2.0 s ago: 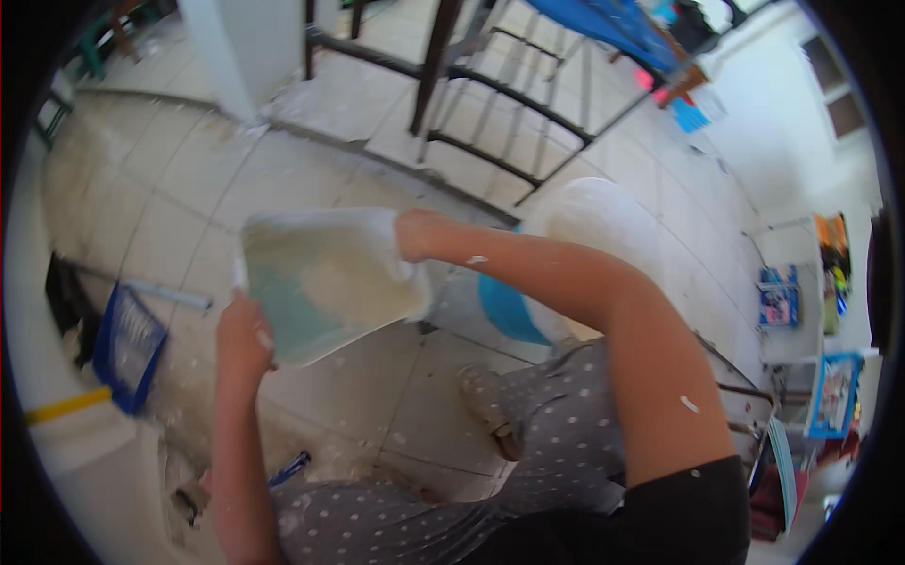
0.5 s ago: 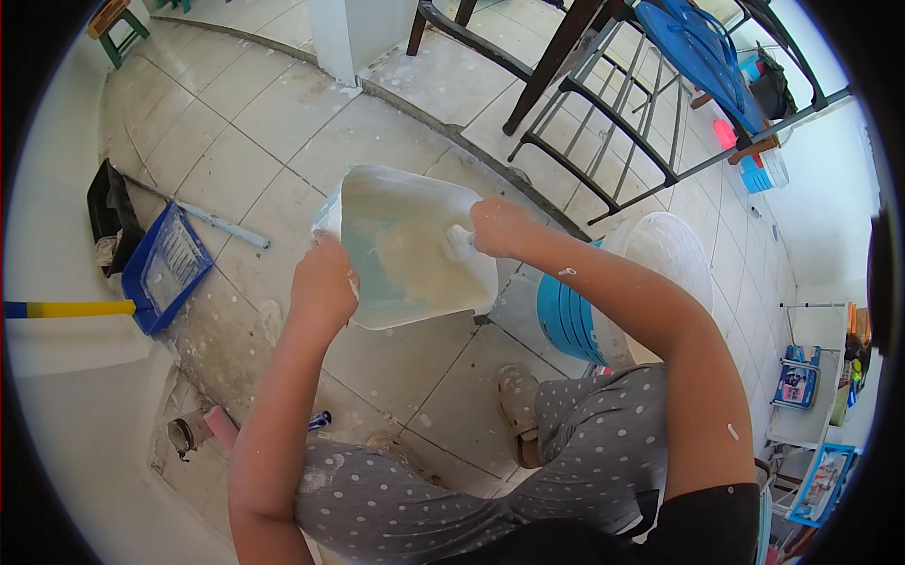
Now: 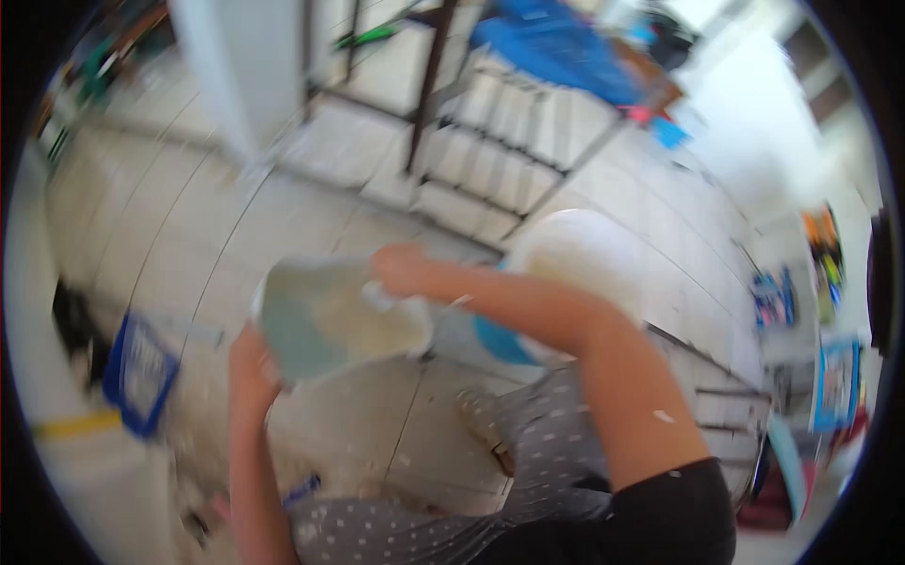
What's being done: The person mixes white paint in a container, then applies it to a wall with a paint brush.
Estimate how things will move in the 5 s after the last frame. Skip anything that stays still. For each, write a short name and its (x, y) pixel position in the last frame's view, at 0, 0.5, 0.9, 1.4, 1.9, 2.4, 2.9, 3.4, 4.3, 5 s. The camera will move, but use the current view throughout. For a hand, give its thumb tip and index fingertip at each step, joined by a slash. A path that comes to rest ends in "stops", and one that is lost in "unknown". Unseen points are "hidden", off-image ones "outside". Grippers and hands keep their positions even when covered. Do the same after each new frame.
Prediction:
rectangular plastic paint container: (344, 319) (372, 245) (542, 184) (610, 236) (607, 252) (599, 248) (570, 251) (539, 242) (486, 246) (288, 282)
white paint brush: (378, 292) (434, 260) (713, 238) (719, 300) (694, 304) (665, 289) (639, 293) (604, 277) (576, 291) (361, 245)
left hand: (282, 349)/(277, 321) (190, 248)/(199, 224) (259, 166)/(288, 160) (411, 174)/(409, 165) (437, 180)/(431, 166) (470, 179)/(460, 159) (445, 182)/(440, 157) (433, 174)/(430, 149) (429, 202)/(422, 172) (217, 377)/(201, 356)
right hand: (388, 286)/(387, 279) (484, 253)/(486, 244) (724, 266)/(727, 266) (724, 319)/(731, 322) (700, 320)/(708, 324) (672, 309)/(683, 302) (644, 312)/(661, 303) (615, 297)/(632, 284) (585, 302)/(602, 291) (389, 247)/(391, 226)

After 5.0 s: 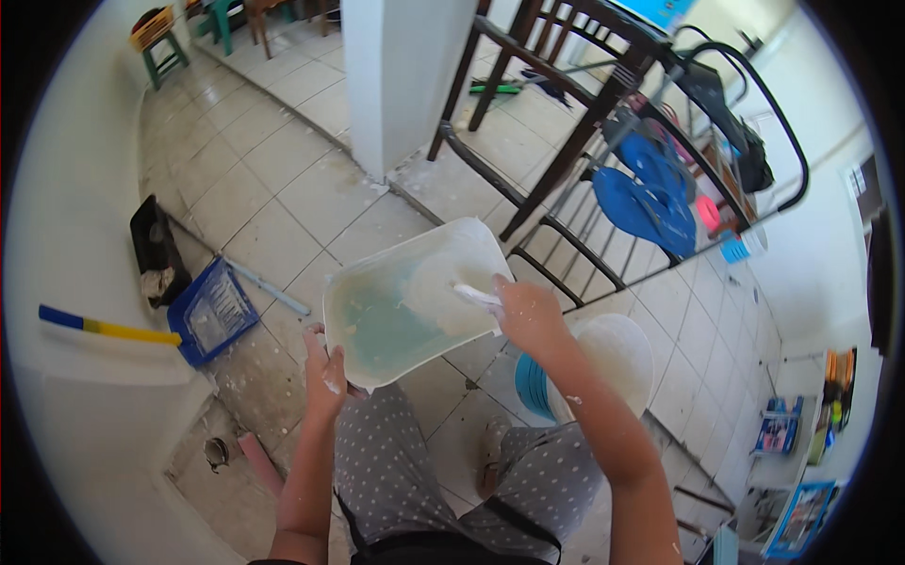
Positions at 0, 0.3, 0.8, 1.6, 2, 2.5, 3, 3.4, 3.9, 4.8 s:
rectangular plastic paint container: (416, 301) (374, 333) (340, 352) (349, 379) (348, 378) (345, 376) (344, 366) (350, 367) (358, 370) (351, 367)
white paint brush: (478, 297) (422, 323) (385, 345) (363, 348) (367, 346) (354, 350) (341, 383) (348, 364) (326, 355) (382, 366)
left hand: (338, 348)/(326, 328) (310, 387)/(298, 373) (281, 397)/(271, 378) (289, 428)/(278, 392) (289, 431)/(282, 393) (283, 429)/(278, 391) (286, 423)/(270, 384) (292, 426)/(274, 385) stops
right hand: (496, 304)/(501, 292) (453, 336)/(457, 323) (405, 355)/(409, 345) (374, 351)/(379, 342) (377, 350)/(386, 346) (358, 362)/(364, 355) (352, 389)/(360, 379) (352, 377)/(359, 372) (329, 363)/(339, 358) (394, 368)/(398, 364)

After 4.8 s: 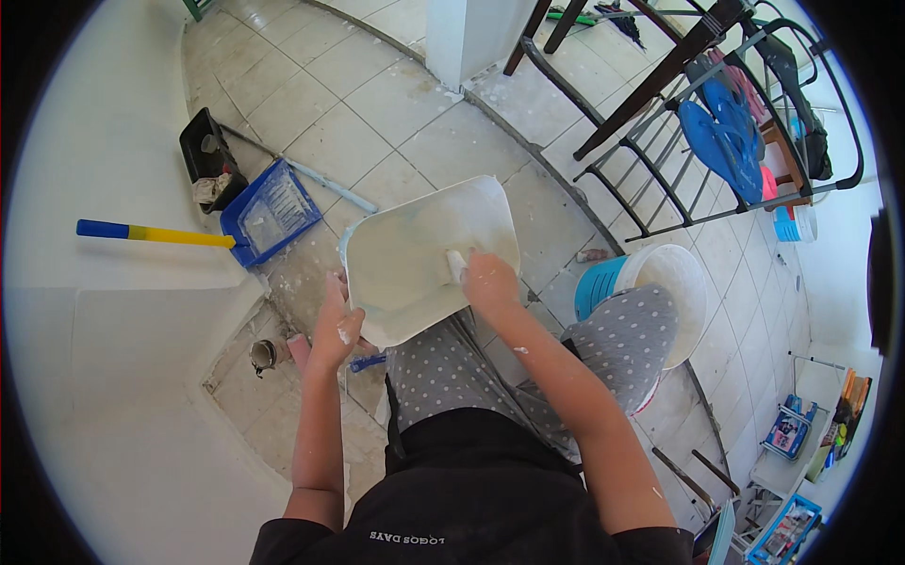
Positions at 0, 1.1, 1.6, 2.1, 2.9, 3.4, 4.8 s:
rectangular plastic paint container: (430, 258) (436, 254) (438, 256) (432, 250) (433, 245) (431, 246) (443, 242)
white paint brush: (457, 264) (551, 240) (554, 246) (588, 231) (553, 235) (598, 230) (558, 258)
left hand: (359, 312)/(348, 272) (345, 275)/(348, 237) (346, 271)/(350, 235) (347, 274)/(345, 235) (347, 264)/(344, 224) (349, 269)/(346, 229) (356, 253)/(351, 213)
right hand: (469, 267)/(472, 265) (584, 237)/(589, 240) (592, 246)/(599, 252) (622, 236)/(626, 242) (607, 241)/(601, 242) (646, 246)/(637, 243) (590, 264)/(593, 282)

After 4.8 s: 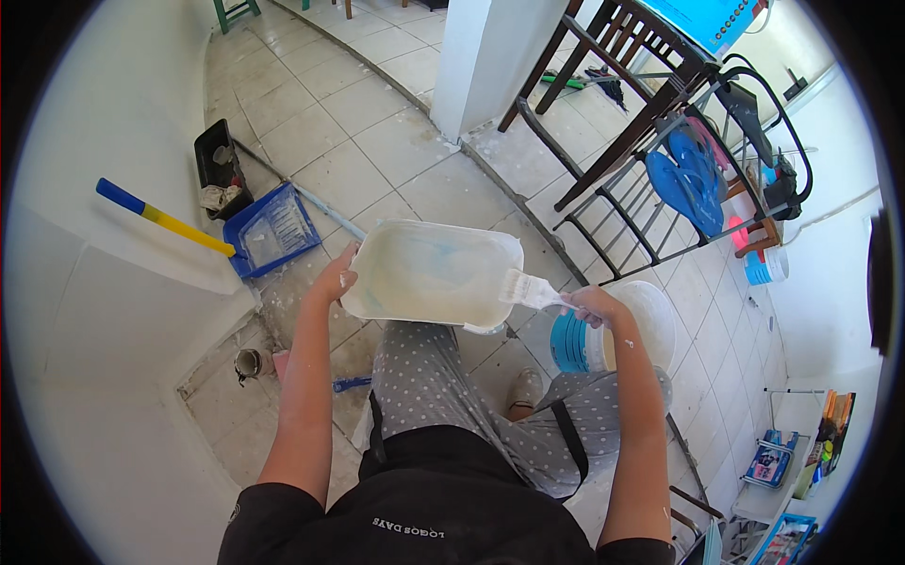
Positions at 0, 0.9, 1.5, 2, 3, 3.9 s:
rectangular plastic paint container: (431, 274) (436, 274) (431, 275) (435, 274) (491, 273) (499, 279)
white paint brush: (534, 291) (543, 291) (531, 283) (537, 295) (619, 272) (620, 267)
left hand: (351, 276)/(350, 240) (355, 272)/(358, 235) (355, 272)/(354, 239) (358, 260)/(360, 230) (423, 265)/(416, 244) (434, 283)/(425, 257)
right hand: (563, 295)/(566, 313) (565, 295)/(576, 316) (560, 293)/(563, 297) (562, 306)/(567, 309) (633, 293)/(637, 301) (632, 287)/(636, 296)

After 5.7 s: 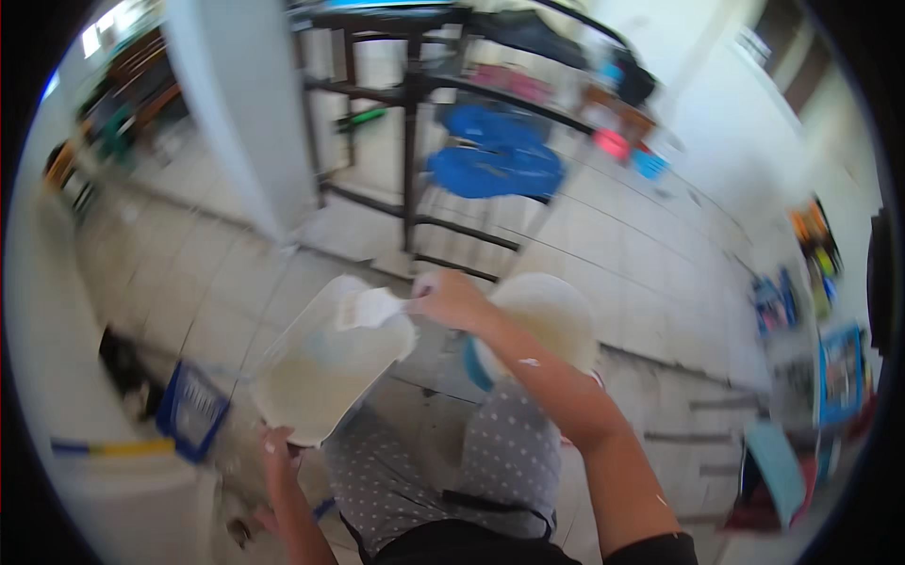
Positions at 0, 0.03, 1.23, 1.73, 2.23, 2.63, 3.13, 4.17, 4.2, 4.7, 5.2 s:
rectangular plastic paint container: (334, 360) (330, 357) outside outside outside stops
white paint brush: (375, 307) (374, 302) outside outside outside outside outside outside outside outside outside
left hand: (286, 426)/(277, 408) (288, 425)/(278, 408) outside outside outside unknown
right hand: (406, 307)/(417, 301) (406, 304)/(418, 298) (242, 556)/(250, 553) outside outside outside outside outside outside outside outside

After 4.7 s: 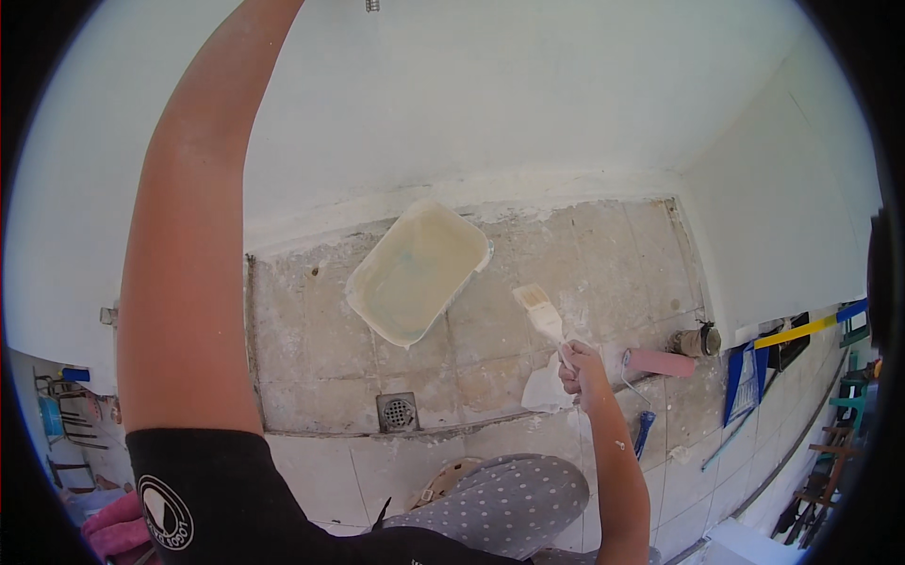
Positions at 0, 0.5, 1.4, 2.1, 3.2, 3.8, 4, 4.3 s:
rectangular plastic paint container: (419, 273) (419, 273) (661, 396) (651, 541) stops
white paint brush: (544, 316) (598, 391) (720, 508) (628, 525) (606, 515) (599, 507) (601, 527) (594, 502)
blue tap with pink knob: (373, 4) outside outside hidden hidden hidden hidden hidden
left hand: outside (359, 248)/(316, 241) (554, 397)/(562, 360) (578, 504)/(605, 478) (584, 510)/(597, 480) (592, 518)/(601, 478) stops
right hand: (564, 346)/(565, 357) (628, 429)/(628, 438) (713, 540)/(705, 541) (624, 536)/(623, 536) (605, 529)/(606, 527) (599, 523)/(599, 521) (604, 536)/(603, 535) (590, 519)/(589, 517)

